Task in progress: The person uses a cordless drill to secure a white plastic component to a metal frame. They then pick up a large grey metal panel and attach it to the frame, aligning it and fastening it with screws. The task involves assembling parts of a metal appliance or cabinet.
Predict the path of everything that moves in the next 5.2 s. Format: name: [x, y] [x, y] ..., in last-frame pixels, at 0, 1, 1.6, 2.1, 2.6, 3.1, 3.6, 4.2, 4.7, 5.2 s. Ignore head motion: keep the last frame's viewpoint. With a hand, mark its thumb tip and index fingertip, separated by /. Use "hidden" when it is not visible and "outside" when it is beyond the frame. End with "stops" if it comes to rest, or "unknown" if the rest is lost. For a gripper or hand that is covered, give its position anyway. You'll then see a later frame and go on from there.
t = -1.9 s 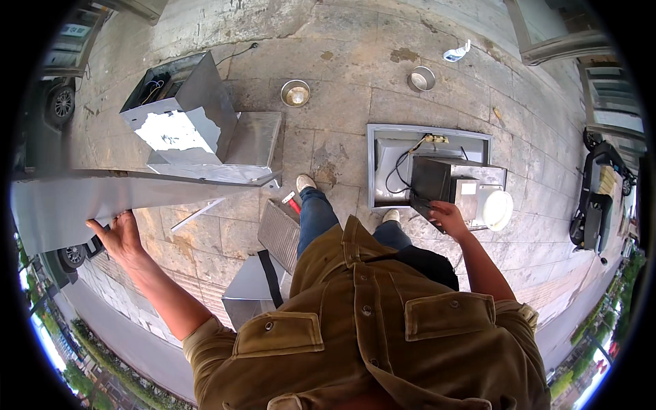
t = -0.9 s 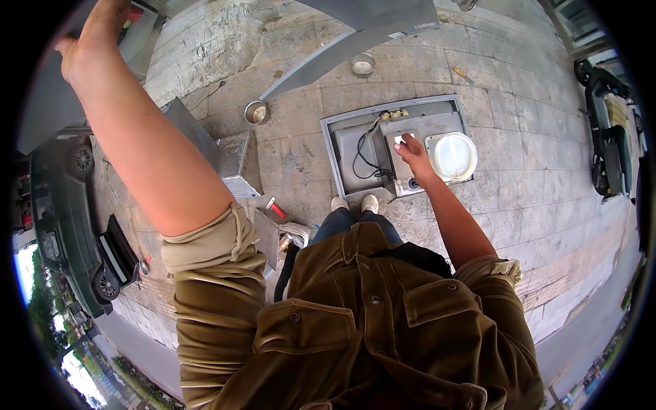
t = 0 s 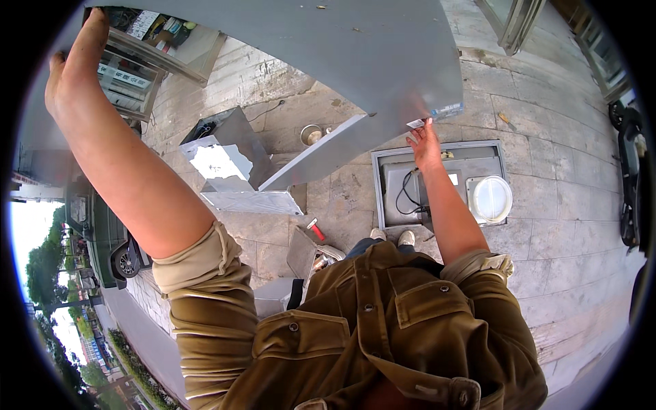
large grey U-shaped metal panel: [318, 46] [404, 86] [445, 112] [459, 105] [446, 107] [440, 116] [435, 141] stops
right hand: [429, 120]/[420, 123] [578, 147]/[576, 147] [586, 144]/[588, 146] [580, 129]/[582, 133] [557, 125]/[557, 128] [536, 121]/[539, 124] [522, 137]/[525, 139] [515, 144]/[521, 145] [529, 200]/[531, 200] [529, 254]/[530, 253]

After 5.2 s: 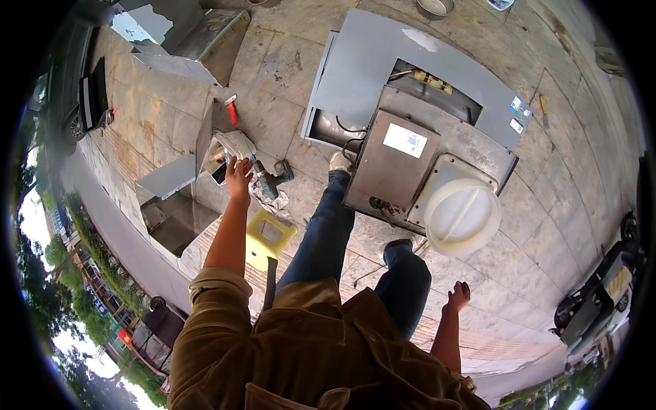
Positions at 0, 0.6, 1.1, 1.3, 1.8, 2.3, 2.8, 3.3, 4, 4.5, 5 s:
large grey U-shaped metal panel: [443, 59] [443, 59] [477, 119] [478, 113] [479, 111] [489, 107] [469, 130] [476, 135] [480, 137] [343, 74] [362, 76]
left hand: [240, 161]/[237, 157] [285, 139]/[288, 138] [308, 119]/[309, 117] [307, 121]/[309, 118] [308, 120]/[309, 118] [307, 123]/[307, 120] [308, 125]/[308, 122] [309, 125]/[310, 122] [306, 130]/[306, 127] [328, 135]/[328, 132] [335, 138]/[337, 140]
right hand: [460, 284]/[463, 280] [469, 228]/[467, 226] [471, 186]/[467, 186] [473, 176]/[468, 174] [481, 174]/[483, 169] [483, 175]/[487, 171] [466, 197]/[470, 192] [470, 199]/[475, 196] [474, 195]/[477, 192] [477, 197]/[478, 192] [473, 195]/[472, 191]

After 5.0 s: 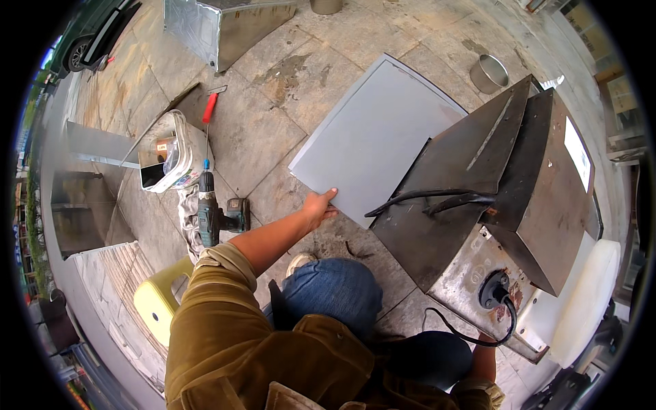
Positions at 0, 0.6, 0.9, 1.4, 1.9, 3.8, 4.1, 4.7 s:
left hand: [336, 189]/[335, 195] [337, 195]/[333, 206] [340, 195]/[334, 207] [344, 198]/[334, 210] [343, 201]/[333, 211] [381, 129]/[374, 103] [388, 132]/[382, 109] [380, 131]/[375, 106]
right hand: [499, 300]/[495, 296] [491, 323]/[488, 322] [429, 347]/[439, 335] [369, 259]/[369, 256] [374, 233]/[373, 238] [367, 229]/[366, 234] [369, 234]/[368, 239] [409, 318]/[411, 310]

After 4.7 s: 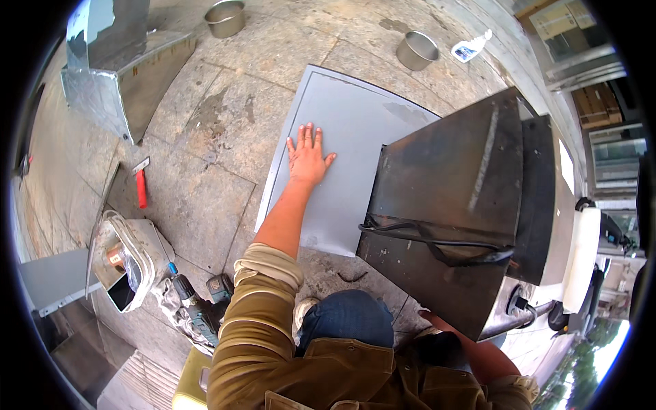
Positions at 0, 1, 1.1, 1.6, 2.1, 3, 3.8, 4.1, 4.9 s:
large grey U-shaped metal panel: [333, 154] [484, 219] [488, 217] [491, 228] [490, 226] [487, 217] hidden hidden [477, 216]
left hand: [333, 153]/[318, 128] [507, 308]/[522, 294] [494, 291]/[510, 271] [461, 270]/[477, 257] [457, 270]/[474, 257] [482, 284]/[492, 274] [542, 319]/[551, 305] [542, 321]/[551, 306] [550, 306]/[550, 293]
right hand: [425, 312]/[424, 304] [482, 265]/[480, 261] [481, 263]/[478, 259] [480, 269]/[479, 264] [477, 271]/[479, 265] [479, 253]/[482, 244] [535, 248]/[544, 234] [543, 242]/[550, 228] [476, 228]/[475, 202]

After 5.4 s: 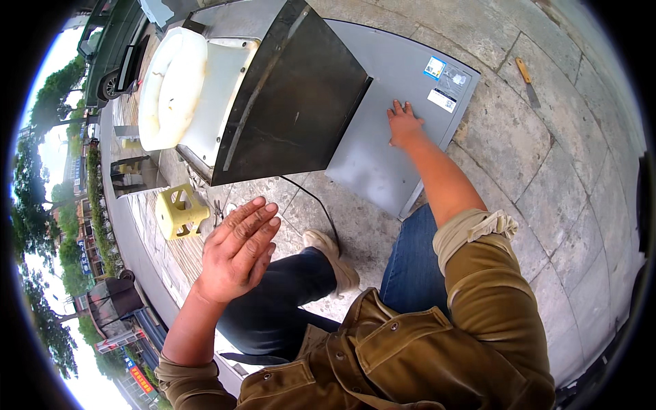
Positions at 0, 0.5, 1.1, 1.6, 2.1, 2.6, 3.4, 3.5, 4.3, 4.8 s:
large grey U-shaped metal panel: [395, 133] [357, 114] [398, 99] [394, 70] [396, 69] [393, 71] [366, 40] stops
left hand: [266, 242]/[275, 220] [377, 156]/[379, 139] [377, 91]/[378, 91] [369, 88]/[369, 88] [365, 93]/[369, 92] [369, 87]/[371, 89] [366, 86]/[370, 84] [367, 88]/[368, 87] [380, 89]/[376, 89] [373, 84]/[376, 87]
right hand: [395, 144]/[391, 111] [455, 57]/[450, 31] [435, 64]/[430, 51] [400, 64]/[397, 59] [392, 55]/[391, 47] [395, 53]/[392, 46] [379, 81]/[371, 80] [379, 81]/[371, 81] [374, 82]/[372, 79] [373, 79]/[367, 79]

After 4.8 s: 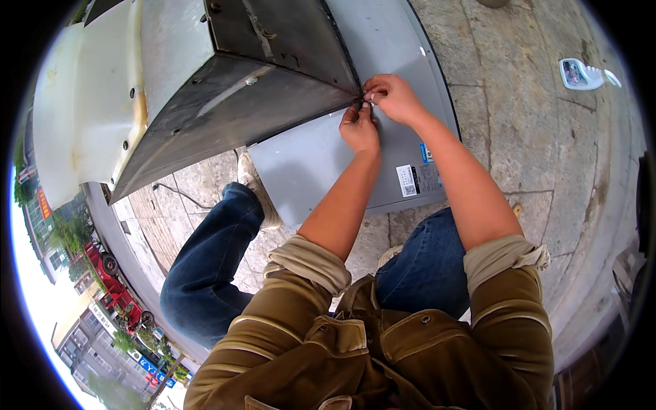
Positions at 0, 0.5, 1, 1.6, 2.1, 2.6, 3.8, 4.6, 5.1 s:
large grey U-shaped metal panel: [395, 61] [395, 61] [395, 61] [403, 118] [398, 128] [399, 125] [404, 119] [407, 105] [407, 111]
black rubber sealing strip: [362, 99] [375, 93] [360, 80] [380, 67] [380, 67] [380, 67] [380, 67] hidden hidden
left hand: [365, 103]/[366, 107] [361, 116]/[360, 118] [368, 124]/[360, 106] [392, 122]/[399, 103] [410, 84]/[415, 65] [411, 78]/[417, 57] [410, 79]/[418, 59] [410, 60]/[382, 36] [412, 70]/[395, 43]
right hand: [370, 100]/[366, 91] [386, 93]/[380, 87] [362, 83]/[364, 66] [406, 90]/[412, 70] [410, 112]/[416, 84] [413, 113]/[415, 83] [422, 108]/[440, 85] [419, 101]/[446, 80] [417, 97]/[445, 79]

